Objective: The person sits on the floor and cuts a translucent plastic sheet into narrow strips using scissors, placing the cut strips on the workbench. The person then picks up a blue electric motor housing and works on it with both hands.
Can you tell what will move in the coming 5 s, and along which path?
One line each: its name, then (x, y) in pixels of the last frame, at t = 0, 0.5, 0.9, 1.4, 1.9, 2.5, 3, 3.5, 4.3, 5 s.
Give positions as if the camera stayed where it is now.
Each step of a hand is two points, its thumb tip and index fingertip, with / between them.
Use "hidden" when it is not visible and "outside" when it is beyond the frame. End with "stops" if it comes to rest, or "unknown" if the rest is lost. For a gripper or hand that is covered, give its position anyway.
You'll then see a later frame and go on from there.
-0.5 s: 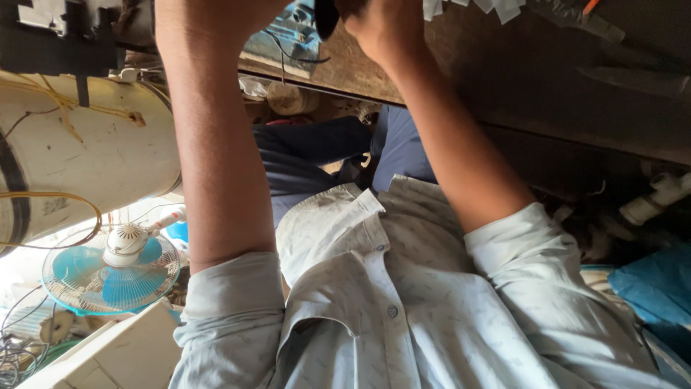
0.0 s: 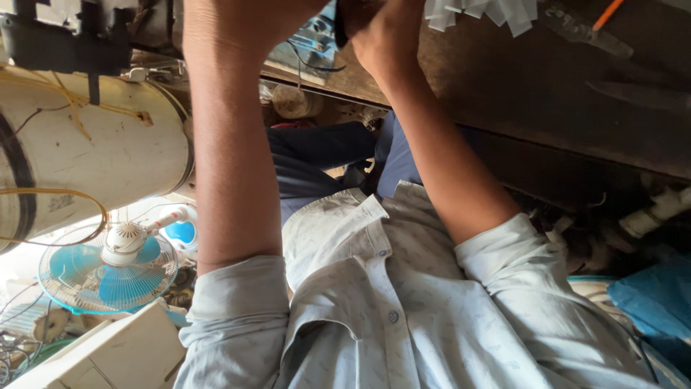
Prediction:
blue finned motor housing: (308, 38) outside outside outside outside outside outside outside (283, 49) (297, 30)
right hand: (347, 9)/outside outside outside outside outside outside outside outside (307, 74)/(317, 66) (492, 10)/outside

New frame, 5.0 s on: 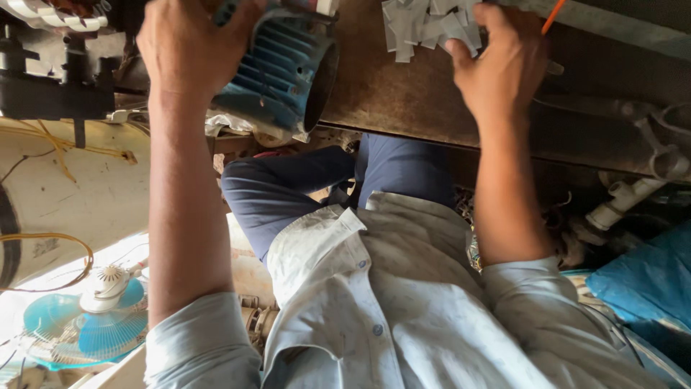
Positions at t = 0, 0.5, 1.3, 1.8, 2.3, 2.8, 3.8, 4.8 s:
blue finned motor housing: (275, 70) (280, 79) (280, 79) (280, 79) (280, 79) (266, 81) (263, 83) (271, 89)
small translucent plastic strip: hidden (448, 35) (375, 201) (370, 192) (317, 98) hidden hidden hidden
right hand: (445, 40)/(473, 14) (447, 47)/(460, 44) (385, 204)/(384, 194) (380, 201)/(378, 190) (321, 108)/(325, 100) (321, 98)/(317, 93) (326, 102)/(317, 98) (321, 107)/(312, 89)

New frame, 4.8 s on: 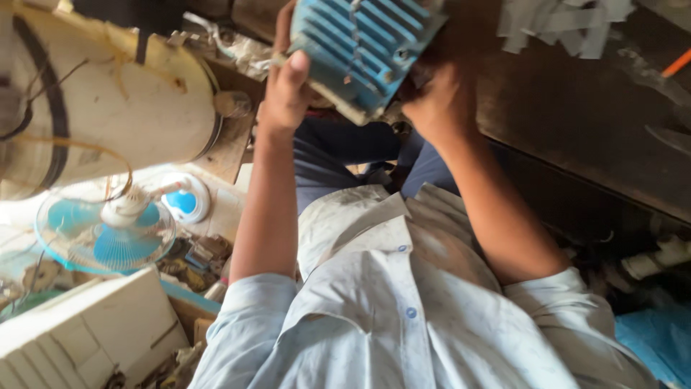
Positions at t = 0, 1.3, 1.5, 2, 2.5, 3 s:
blue finned motor housing: (362, 49) (389, 16) (396, 17) (367, 52) (352, 54) (347, 54)
left hand: (299, 60)/outside (350, 36)/outside (342, 43)/outside (304, 59)/(296, 4) (283, 60)/(296, 3) (280, 60)/(301, 9)
right hand: (395, 80)/(393, 57) (418, 65)/(421, 55) (426, 70)/(430, 54) (406, 86)/(406, 70) (392, 73)/(389, 65) (389, 67)/(383, 61)

